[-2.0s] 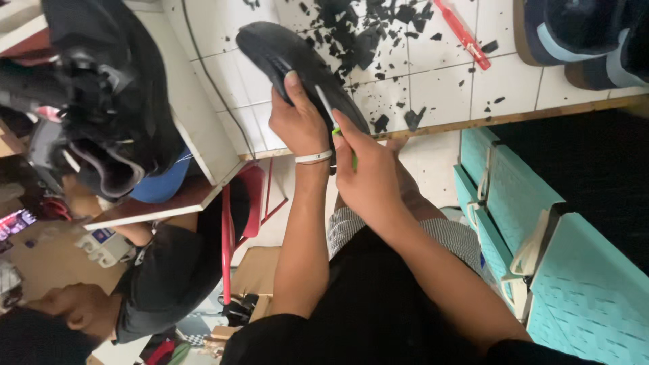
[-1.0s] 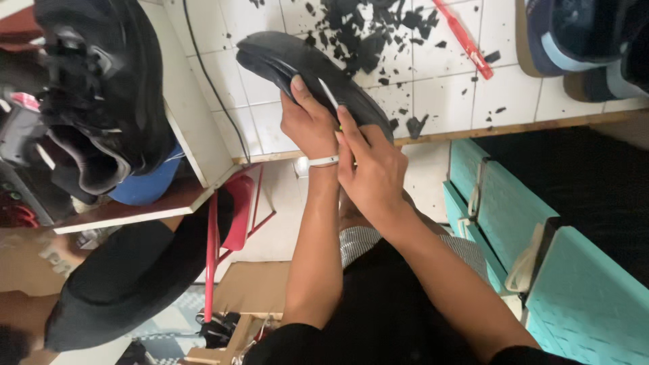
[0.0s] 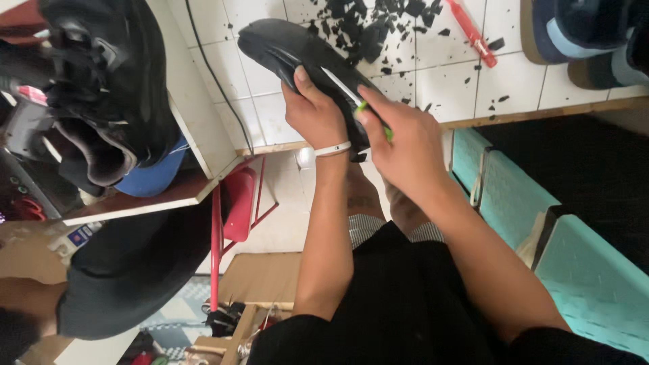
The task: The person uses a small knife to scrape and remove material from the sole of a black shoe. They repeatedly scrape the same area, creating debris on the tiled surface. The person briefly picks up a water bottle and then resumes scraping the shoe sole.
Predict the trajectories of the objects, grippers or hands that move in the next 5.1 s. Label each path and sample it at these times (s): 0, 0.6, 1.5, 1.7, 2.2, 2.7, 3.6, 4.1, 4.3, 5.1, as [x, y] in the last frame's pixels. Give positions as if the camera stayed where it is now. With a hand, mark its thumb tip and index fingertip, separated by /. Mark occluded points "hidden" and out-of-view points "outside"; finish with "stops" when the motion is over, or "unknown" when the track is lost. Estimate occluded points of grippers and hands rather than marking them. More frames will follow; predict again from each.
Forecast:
black shoe with worn sole: [310, 73] [311, 71] [315, 69] [312, 69] [306, 66] [316, 81] [315, 140] [321, 125] [320, 114] [291, 124]
small green-handled knife: [362, 105] [356, 111] [341, 112] [345, 111] [336, 111] [357, 74] [336, 139] [340, 99] [342, 86] [395, 32]
left hand: [296, 74]/[299, 70] [293, 75]/[289, 72] [294, 68]/[289, 64] [288, 71]/[289, 67] [284, 67]/[286, 64] [289, 61]/[292, 65] [305, 70]/[299, 97] [304, 46]/[309, 78] [302, 39]/[307, 70] [253, 44]/[275, 66]
right hand: [365, 113]/[361, 87] [357, 116]/[347, 102] [339, 120]/[336, 96] [339, 116]/[331, 96] [344, 102]/[337, 92] [328, 83]/[350, 72] [330, 142]/[332, 124] [333, 103]/[331, 86] [338, 83]/[340, 75] [387, 51]/[393, 14]

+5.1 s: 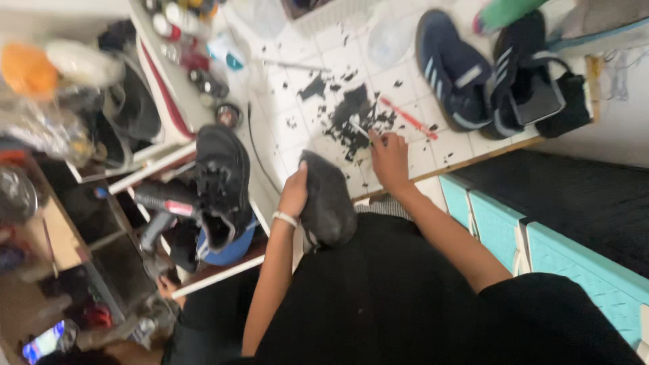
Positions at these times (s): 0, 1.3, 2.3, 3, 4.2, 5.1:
black shoe with worn sole: [327, 199] [329, 154] stops
clear plastic bottle: hidden [453, 92] [423, 93] [421, 98] [419, 102] [405, 131]
orange bottle cap: hidden [489, 15] hidden hidden [294, 182] [376, 128]
left hand: [304, 161]/[311, 169] [431, 76]/[472, 37] [293, 170]/[302, 179] [315, 179]/[316, 188] [285, 170]/[304, 174] [387, 128]/[369, 112]
right hand: [371, 148]/[370, 130] [436, 120]/[450, 69] [406, 118]/[431, 74] [404, 113]/[426, 74] [403, 116]/[428, 79] [395, 155]/[409, 102]

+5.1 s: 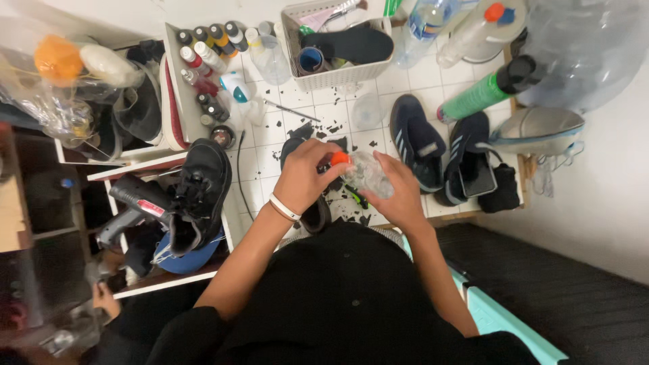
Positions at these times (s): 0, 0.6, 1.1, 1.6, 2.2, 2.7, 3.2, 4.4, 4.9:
black shoe with worn sole: [306, 182] [306, 182] [303, 182] [287, 191] [290, 212] [282, 205] [271, 202] stops
red toothbrush: [375, 171] [375, 171] [375, 171] [372, 166] [386, 133] [372, 111] [340, 152] [321, 180] [374, 120]
clear plastic bottle: [368, 174] [410, 129] [439, 66] [428, 68] stops
orange bottle cap: [340, 159] [445, 110] [465, 43] stops
left hand: [352, 166]/[341, 150] [331, 160]/[328, 139] [334, 224]/[312, 218] [276, 198]/[278, 200] [265, 216]/[274, 229] [283, 238]/[261, 208] [257, 202]/[255, 196] [247, 193]/[250, 191] [251, 197]/[254, 194]
right hand: [358, 192]/[375, 152] [389, 151]/[430, 123] [423, 68]/[465, 60] [381, 179]/[382, 169] [400, 147]/[399, 143] [383, 118]/[388, 111] [358, 163]/[351, 161] [329, 189]/[329, 184] [384, 123]/[386, 121]

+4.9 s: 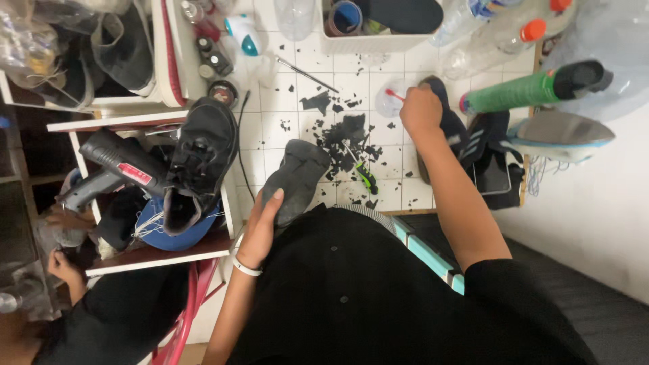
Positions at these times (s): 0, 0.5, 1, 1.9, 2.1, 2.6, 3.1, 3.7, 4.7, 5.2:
black shoe with worn sole: [294, 182] [288, 178] [294, 179] [298, 183] [298, 182] [310, 193] [317, 210] [324, 201] [333, 196] [329, 194]
small green-handled knife: [361, 170] [361, 170] [361, 170] [361, 170] [361, 170] [361, 170] [368, 171] [352, 208] [349, 193] [346, 190]
red toothbrush: [399, 97] [388, 132] [334, 171] [326, 165] [324, 166] [391, 148] [389, 154] stops
left hand: [285, 180]/[276, 173] [281, 178]/[272, 171] [289, 171]/[274, 168] [290, 186]/[278, 177] [293, 189]/[278, 178] [312, 215]/[289, 193] [312, 206]/[297, 193] [334, 213]/[314, 190] [337, 206]/[316, 185] [327, 203]/[313, 181]
right hand: [408, 103]/[411, 100] [401, 143]/[398, 139] [345, 180]/[343, 174] [334, 177]/[335, 173] [336, 177]/[334, 174] [398, 165]/[397, 156] [365, 183]/[375, 171] [358, 211]/[352, 204] [351, 197]/[347, 189] [347, 196]/[343, 184]

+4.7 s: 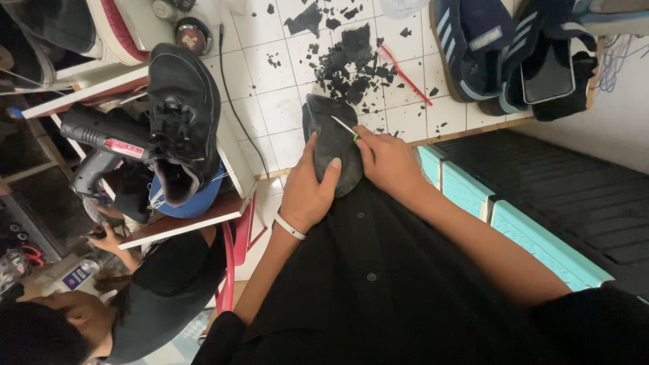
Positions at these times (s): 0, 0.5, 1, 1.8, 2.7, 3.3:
small green-handled knife: [356, 135] [350, 126] [349, 129] [364, 113] [354, 115] [374, 115]
left hand: [337, 156]/[314, 133] [325, 154]/[308, 128] [323, 153]/[307, 126] [329, 159]/[306, 130] [330, 160]/[306, 129] [332, 167]/[308, 132]

